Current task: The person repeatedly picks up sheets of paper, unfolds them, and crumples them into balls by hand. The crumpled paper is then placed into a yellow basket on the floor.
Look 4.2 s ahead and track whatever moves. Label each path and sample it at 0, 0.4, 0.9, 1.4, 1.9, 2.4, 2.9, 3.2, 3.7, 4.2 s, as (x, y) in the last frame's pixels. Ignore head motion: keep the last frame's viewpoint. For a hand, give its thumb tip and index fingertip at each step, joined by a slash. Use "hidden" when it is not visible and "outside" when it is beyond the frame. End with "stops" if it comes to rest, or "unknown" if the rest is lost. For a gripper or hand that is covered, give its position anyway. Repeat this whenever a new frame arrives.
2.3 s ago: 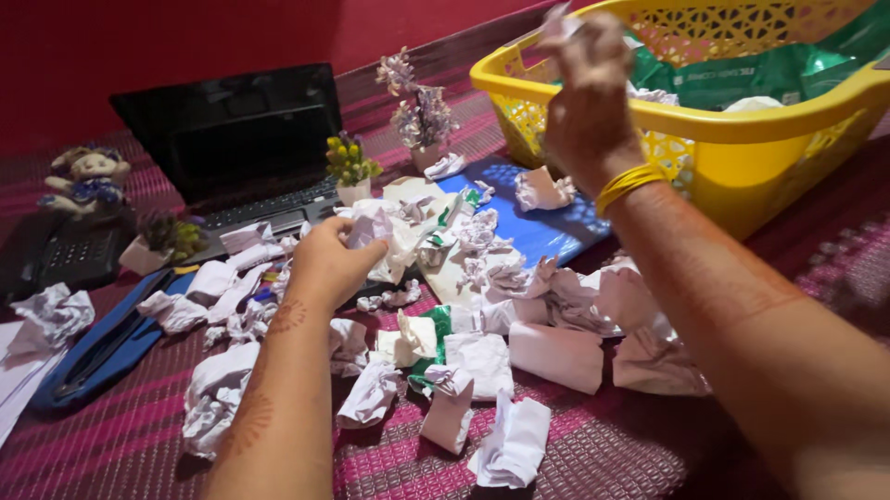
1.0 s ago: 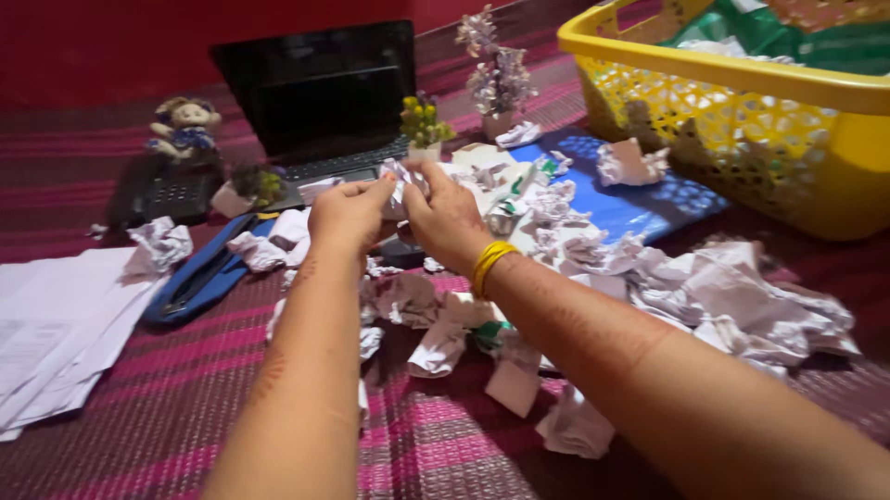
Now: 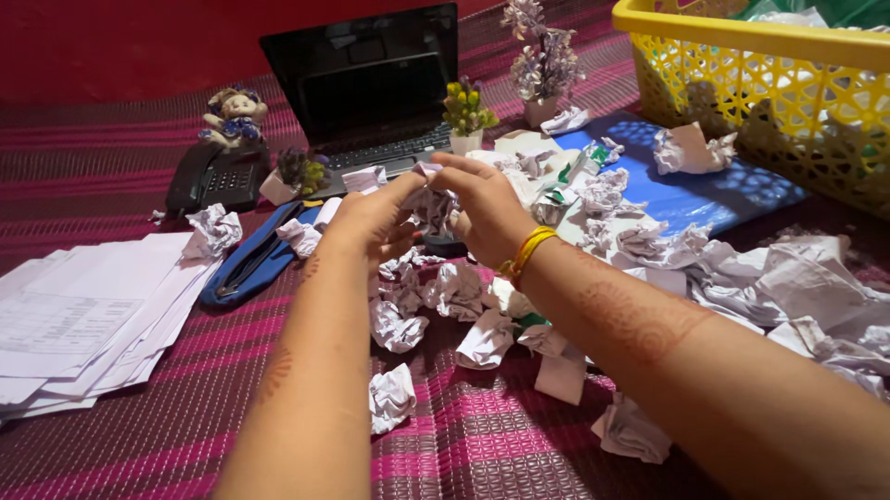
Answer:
crumpled printed paper sheet: (431, 203) (434, 203) (430, 198) (461, 177) (431, 176) (421, 195) (452, 193) (429, 185) (419, 210) (424, 207)
left hand: (420, 179)/(415, 203) (420, 208)/(427, 191) (403, 182)/(409, 180) (459, 186)/(449, 170) (393, 166)/(413, 188) (365, 182)/(366, 196) (445, 156)/(450, 170) (383, 185)/(383, 180) (363, 200)/(366, 180) (366, 219)/(367, 211)
right hand: (440, 176)/(430, 156) (427, 183)/(418, 174) (442, 176)/(432, 178) (460, 129)/(461, 159) (433, 177)/(432, 184) (447, 156)/(443, 195) (463, 151)/(446, 170) (465, 155)/(453, 171) (447, 196)/(458, 157) (490, 202)/(467, 180)

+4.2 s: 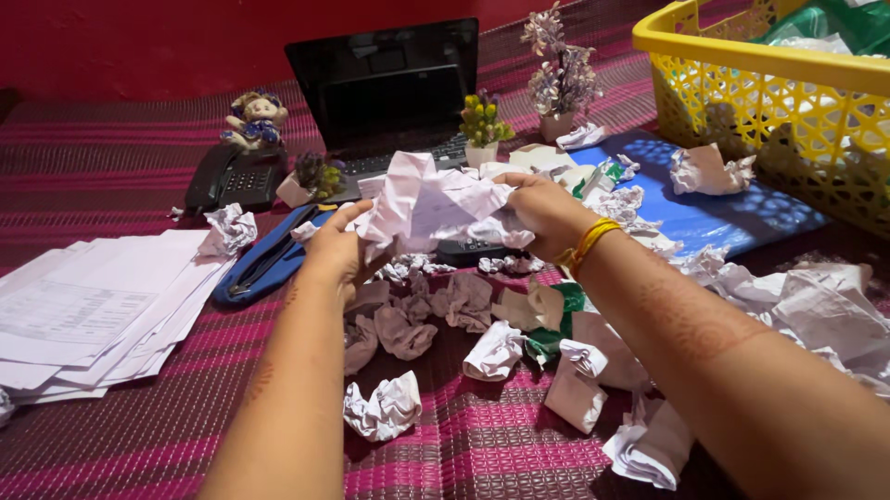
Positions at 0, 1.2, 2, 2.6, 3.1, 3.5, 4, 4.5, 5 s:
crumpled printed paper sheet: (438, 208) (423, 185) (417, 207) (417, 205) (427, 127) (379, 146) (434, 169) (397, 118) (389, 173)
left hand: (379, 218)/(381, 211) (387, 175)/(387, 186) (357, 183)/(354, 187) (359, 217)/(361, 199) (333, 160)/(350, 177) (372, 155)/(391, 160) (404, 157)/(428, 167) (426, 131)/(436, 157) (377, 180)/(380, 173)
right hand: (504, 206)/(482, 183) (486, 141)/(474, 163) (492, 187)/(492, 148) (497, 178)/(490, 172) (492, 126)/(477, 130) (397, 174)/(429, 142) (448, 165)/(443, 155) (439, 180)/(431, 164) (456, 181)/(446, 168)

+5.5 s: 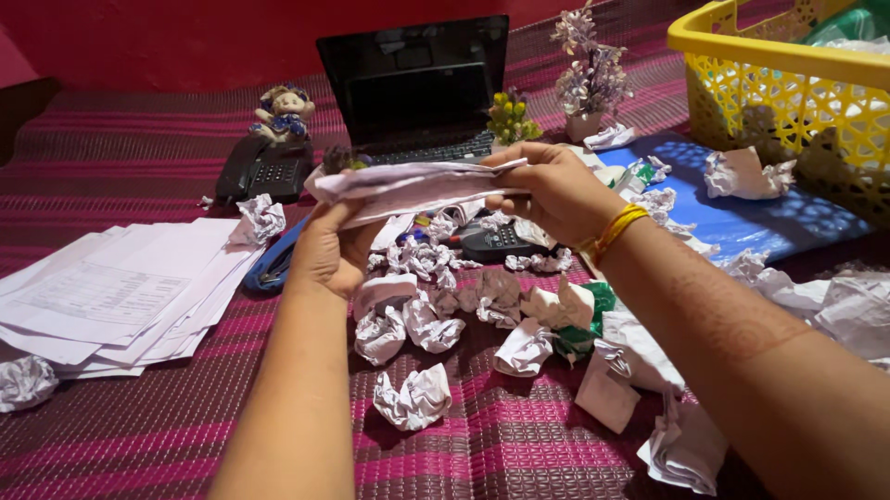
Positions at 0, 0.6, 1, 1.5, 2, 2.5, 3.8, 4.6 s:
crumpled printed paper sheet: (420, 187) (427, 181) (490, 115) (389, 174) (400, 180) (415, 159) (434, 134) (466, 134)
left hand: (351, 197)/(350, 180) (342, 181)/(347, 164) (293, 193)/(297, 208) (406, 183)/(428, 176) (387, 182)/(436, 192) (429, 187)/(446, 196) (455, 158)/(462, 172) (460, 160)/(476, 165)
right hand: (495, 172)/(485, 165) (503, 183)/(489, 175) (578, 153)/(559, 139) (435, 208)/(426, 189) (430, 232)/(424, 221) (427, 223)/(432, 205) (471, 185)/(465, 157) (480, 172)/(494, 158)

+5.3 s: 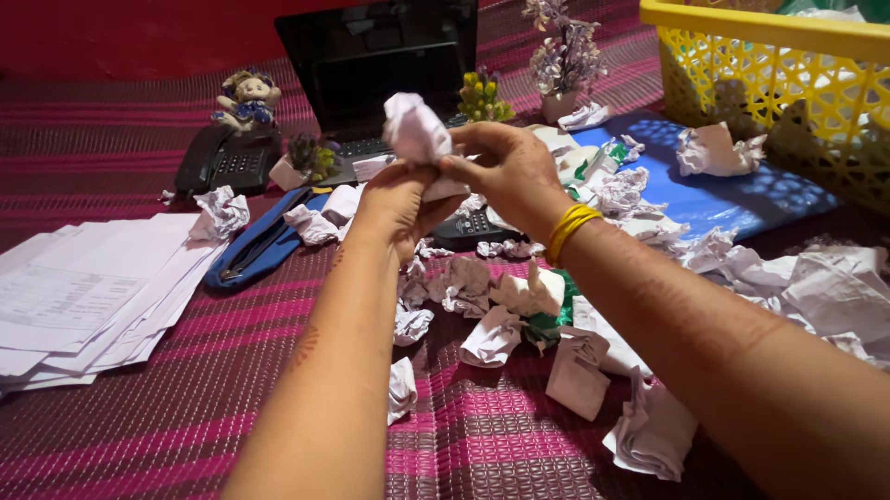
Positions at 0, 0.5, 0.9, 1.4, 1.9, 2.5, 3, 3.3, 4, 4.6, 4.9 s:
crumpled printed paper sheet: (421, 142) (424, 157) (451, 154) (450, 170) (504, 150) (528, 147) (584, 137) hidden hidden hidden hidden
folded white paper rectangle: hidden hidden hidden hidden hidden hidden (695, 332) (695, 332) (695, 332) (698, 328) (622, 296)
bunch of crumpled white papers: (807, 292) (807, 292) (807, 292) (807, 292) (807, 292) (807, 292) (807, 292) (807, 292) (807, 292) (836, 267) (752, 187)
left hand: (442, 166)/(439, 161) (407, 161)/(431, 161) (438, 147)/(444, 131) (433, 162)/(432, 148) (485, 145)/(504, 141) (504, 139)/(499, 148) (498, 108)/(497, 112) (529, 121)/(528, 122) (663, 207)/(641, 184) (775, 348)/(763, 282) (692, 248)/(706, 199)
right hand: (441, 164)/(446, 138) (435, 171)/(447, 175) (462, 158)/(468, 139) (445, 185)/(447, 146) (502, 125)/(500, 116) (525, 124)/(529, 116) (577, 98)/(582, 154) (595, 49)/(646, 53) (697, 109)/(712, 52) (717, 173)/(703, 157) (715, 157)/(740, 160)

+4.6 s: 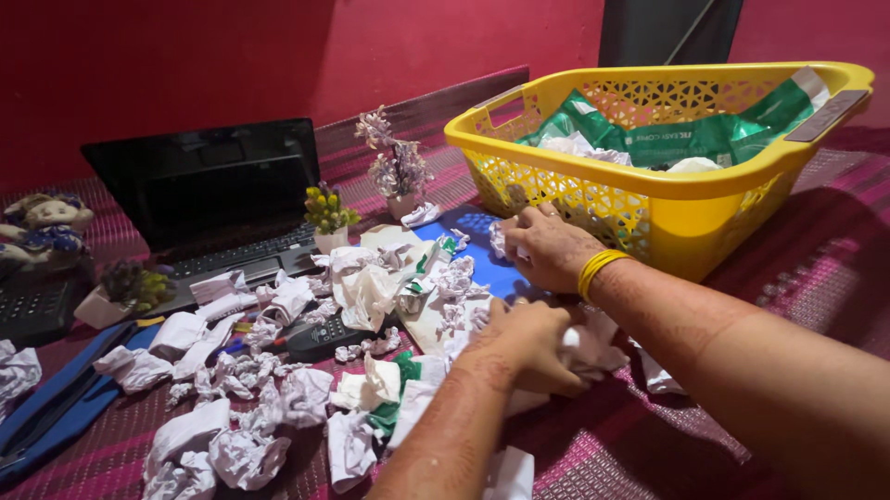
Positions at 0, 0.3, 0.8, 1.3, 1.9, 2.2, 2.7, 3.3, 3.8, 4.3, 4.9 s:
layered folded white paper: (509, 475) (509, 475) (509, 475) (509, 475) (509, 475) (509, 475) (509, 475) outside (448, 411) stops
small folded paper square: (434, 483) (434, 483) (434, 483) (434, 483) (434, 483) (434, 483) (434, 483) outside hidden hidden hidden
folded white paper rectangle: (528, 394) (467, 382) hidden hidden hidden hidden hidden hidden hidden hidden hidden
bunch of crumpled white papers: (581, 344) (517, 303) (387, 261) (427, 278) (405, 264) (420, 273) (395, 277) (380, 304) (338, 326) (338, 339) (336, 322)
green and white wrapper scrap: (378, 389) (378, 389) (378, 389) (378, 389) hidden hidden hidden (321, 354) (309, 376) hidden hidden
left hand: (581, 397)/(565, 343) (511, 328)/(514, 286) (474, 299)/(388, 212) (544, 372)/(519, 327) (448, 289)/(430, 274) (445, 309)/(423, 276) (421, 315)/(414, 297) (273, 348)/(265, 323) (272, 375)/(268, 346) (328, 318)/(268, 318) (260, 435)/(215, 395)
right hand: (519, 262)/(507, 251) (517, 248)/(535, 247) (566, 310)/(607, 290) (578, 332)/(591, 313) (469, 296)/(466, 254) (470, 347)/(473, 267) (457, 323)/(453, 274) outside (362, 366)/(312, 387) (324, 273)/(306, 263) (404, 307)/(415, 285)

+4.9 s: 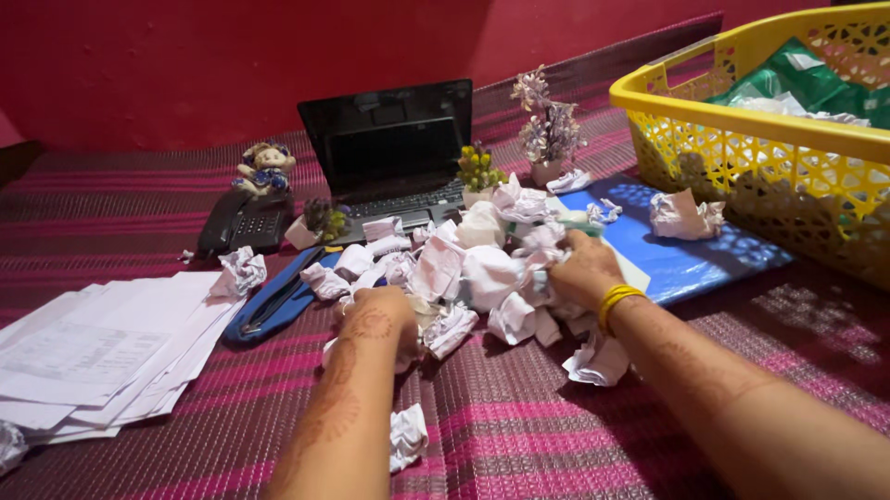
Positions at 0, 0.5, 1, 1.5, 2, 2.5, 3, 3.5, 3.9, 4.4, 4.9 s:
cream tissue paper: hidden hidden hidden hidden (495, 247) (501, 229) (511, 229) (498, 238) (534, 223) (527, 191) (530, 174)
layered folded white paper: (598, 361) (598, 361) (581, 391) (571, 373) stops
crumpled white paper ball: (405, 437) (405, 437) (382, 474) hidden hidden hidden hidden hidden hidden hidden (363, 425)
bunch of crumpled white papers: (494, 264) (459, 268) (447, 279) (457, 276) (455, 299) (549, 301) stops
left hand: (420, 349)/(388, 311) (423, 340)/(361, 288) (408, 345)/(384, 285) (452, 326)/(434, 269) (428, 266)/(418, 240) (487, 200)/(475, 183) (479, 197)/(444, 212) (480, 239)/(477, 202) (546, 228)/(538, 191) (537, 187)/(528, 155) (526, 142)/(534, 161)
right hand: (551, 264)/(562, 245) (521, 303)/(507, 214) (503, 306)/(492, 259) (445, 303)/(442, 252) (491, 211)/(488, 222) (517, 177)/(494, 199) (537, 195)/(528, 198) (516, 214)/(545, 179) (562, 192)/(548, 164) (537, 170)/(507, 162) (542, 138)/(488, 172)

